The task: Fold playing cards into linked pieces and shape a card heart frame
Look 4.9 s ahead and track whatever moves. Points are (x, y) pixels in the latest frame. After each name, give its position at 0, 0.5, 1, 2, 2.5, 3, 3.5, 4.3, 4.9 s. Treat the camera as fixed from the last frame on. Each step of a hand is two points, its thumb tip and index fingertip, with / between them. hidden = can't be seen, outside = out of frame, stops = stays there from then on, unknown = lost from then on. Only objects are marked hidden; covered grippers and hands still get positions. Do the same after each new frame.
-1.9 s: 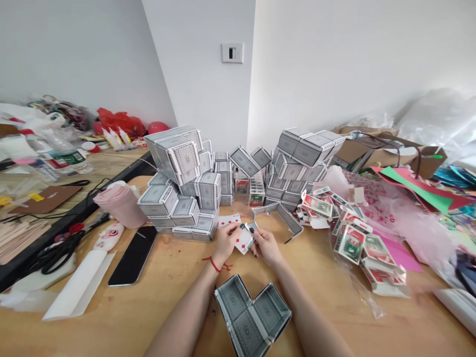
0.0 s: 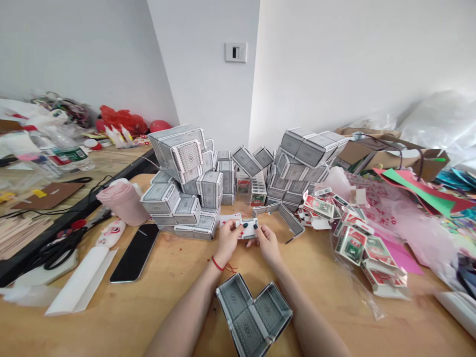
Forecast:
folded pair of playing cards: (248, 230) (249, 232) (248, 241) (245, 234) (243, 237) (245, 240) (244, 242) (245, 240) (245, 238)
right hand: (256, 227)/(254, 233) (258, 228)/(257, 230) (250, 232)/(249, 234) (251, 232)/(250, 228) (249, 234)/(251, 233) (249, 232)/(242, 239) (246, 236)/(243, 239) (244, 238)/(243, 241) (243, 235)/(241, 244)

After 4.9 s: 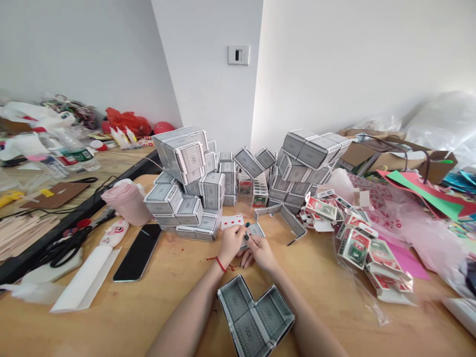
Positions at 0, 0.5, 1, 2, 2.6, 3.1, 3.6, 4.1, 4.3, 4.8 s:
folded pair of playing cards: (246, 239) (248, 233) (251, 235) (254, 233) (253, 231) (254, 232) (255, 236) (253, 229) stops
left hand: (246, 227)/(248, 236) (242, 225)/(245, 233) (246, 228)/(245, 235) (247, 230)/(249, 229) (244, 227)/(247, 225) (245, 230)/(247, 224) (249, 231)/(253, 227) (244, 228)/(244, 220) (243, 227)/(244, 222) (248, 233)/(248, 231)
right hand: (244, 236)/(242, 245) (255, 230)/(250, 237) (255, 228)/(252, 234) (257, 237)/(257, 224) (257, 231)/(254, 223) (260, 229)/(253, 226) (256, 234)/(251, 231) (259, 231)/(254, 226) (258, 232)/(254, 227) (262, 227)/(260, 224)

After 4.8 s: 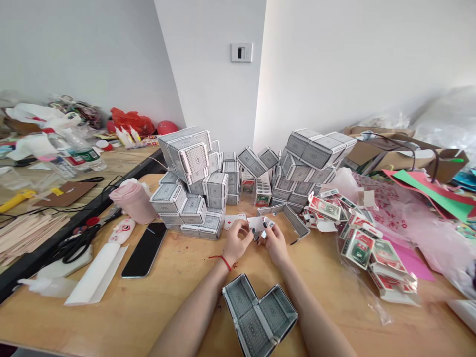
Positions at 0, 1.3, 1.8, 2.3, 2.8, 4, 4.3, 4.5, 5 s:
left hand: (252, 232)/(252, 230) (256, 244)/(257, 241) (257, 245)/(257, 241) (258, 244)/(257, 242) (257, 244)/(258, 240) (255, 243)/(255, 241) (251, 225)/(252, 224) (252, 230)/(256, 226) (258, 240)/(258, 221)
right hand: (266, 226)/(263, 223) (261, 229)/(260, 224) (258, 229)/(259, 224) (263, 228)/(257, 225) (259, 228)/(257, 225) (262, 230)/(265, 218) (256, 235)/(266, 217) (253, 239)/(263, 218) (264, 229)/(262, 221)

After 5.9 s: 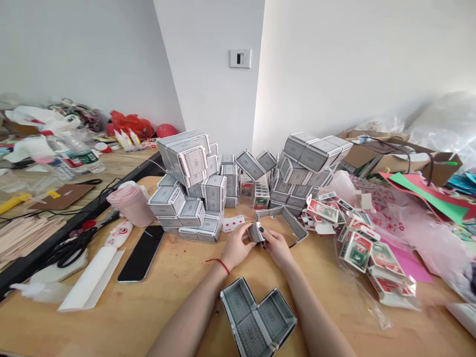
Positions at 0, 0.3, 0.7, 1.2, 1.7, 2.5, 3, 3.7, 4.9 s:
left hand: (254, 245)/(254, 225) (252, 245)/(254, 226) (252, 244)/(255, 228) (249, 241)/(252, 225) (250, 242)/(255, 226) (253, 237)/(255, 227) (249, 231)/(245, 239) (252, 232)/(248, 245) (257, 236)/(250, 251)
right hand: (262, 232)/(259, 236) (261, 232)/(261, 240) (262, 231)/(261, 238) (257, 236)/(256, 232) (258, 237)/(260, 240) (262, 231)/(261, 236) (257, 236)/(253, 238) (258, 232)/(255, 242) (263, 231)/(264, 247)

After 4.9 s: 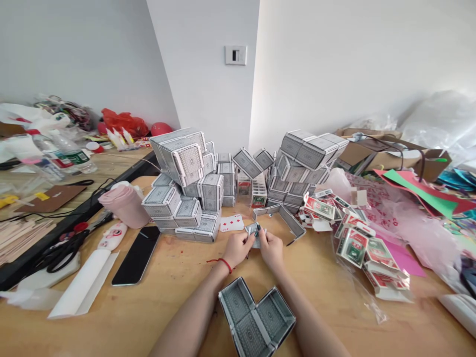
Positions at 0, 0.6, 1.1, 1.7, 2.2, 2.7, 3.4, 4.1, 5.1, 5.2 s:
folded pair of playing cards: (255, 236) (255, 236) (255, 235) (268, 224) (262, 231) (263, 228) stops
red diamond playing card: (231, 222) (231, 222) (231, 222) (231, 222) (235, 222) (237, 224) (238, 223) (253, 227) (258, 227) (257, 227)
left hand: (254, 235)/(248, 250) (251, 233)/(248, 247) (250, 232)/(247, 245) (253, 243)/(258, 228) (240, 233)/(244, 219) (243, 233)/(243, 224) (250, 237)/(257, 234) (239, 229)/(240, 220) (241, 230)/(242, 223) (241, 229)/(243, 224)
right hand: (261, 230)/(262, 246) (258, 231)/(262, 247) (260, 229)/(262, 244) (270, 229)/(277, 221) (270, 230)/(271, 223) (262, 233)/(258, 230) (263, 230)/(254, 238) (262, 229)/(259, 229) (267, 226)/(266, 228) (266, 227)/(265, 229)

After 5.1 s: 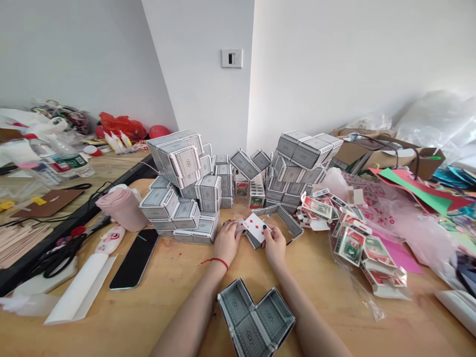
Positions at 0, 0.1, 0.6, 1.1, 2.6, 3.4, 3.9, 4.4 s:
red diamond playing card: (256, 227) (256, 227) (257, 226) (274, 219) (250, 233) stops
left hand: (240, 231)/(241, 224) (239, 230)/(241, 225) (237, 232)/(239, 221) (231, 230)/(236, 220) (244, 228)/(244, 229) (243, 227)/(240, 238) stops
right hand: (266, 227)/(264, 229) (265, 227)/(263, 229) (266, 227)/(264, 228) (282, 226)/(280, 228) (256, 230)/(255, 231) stops

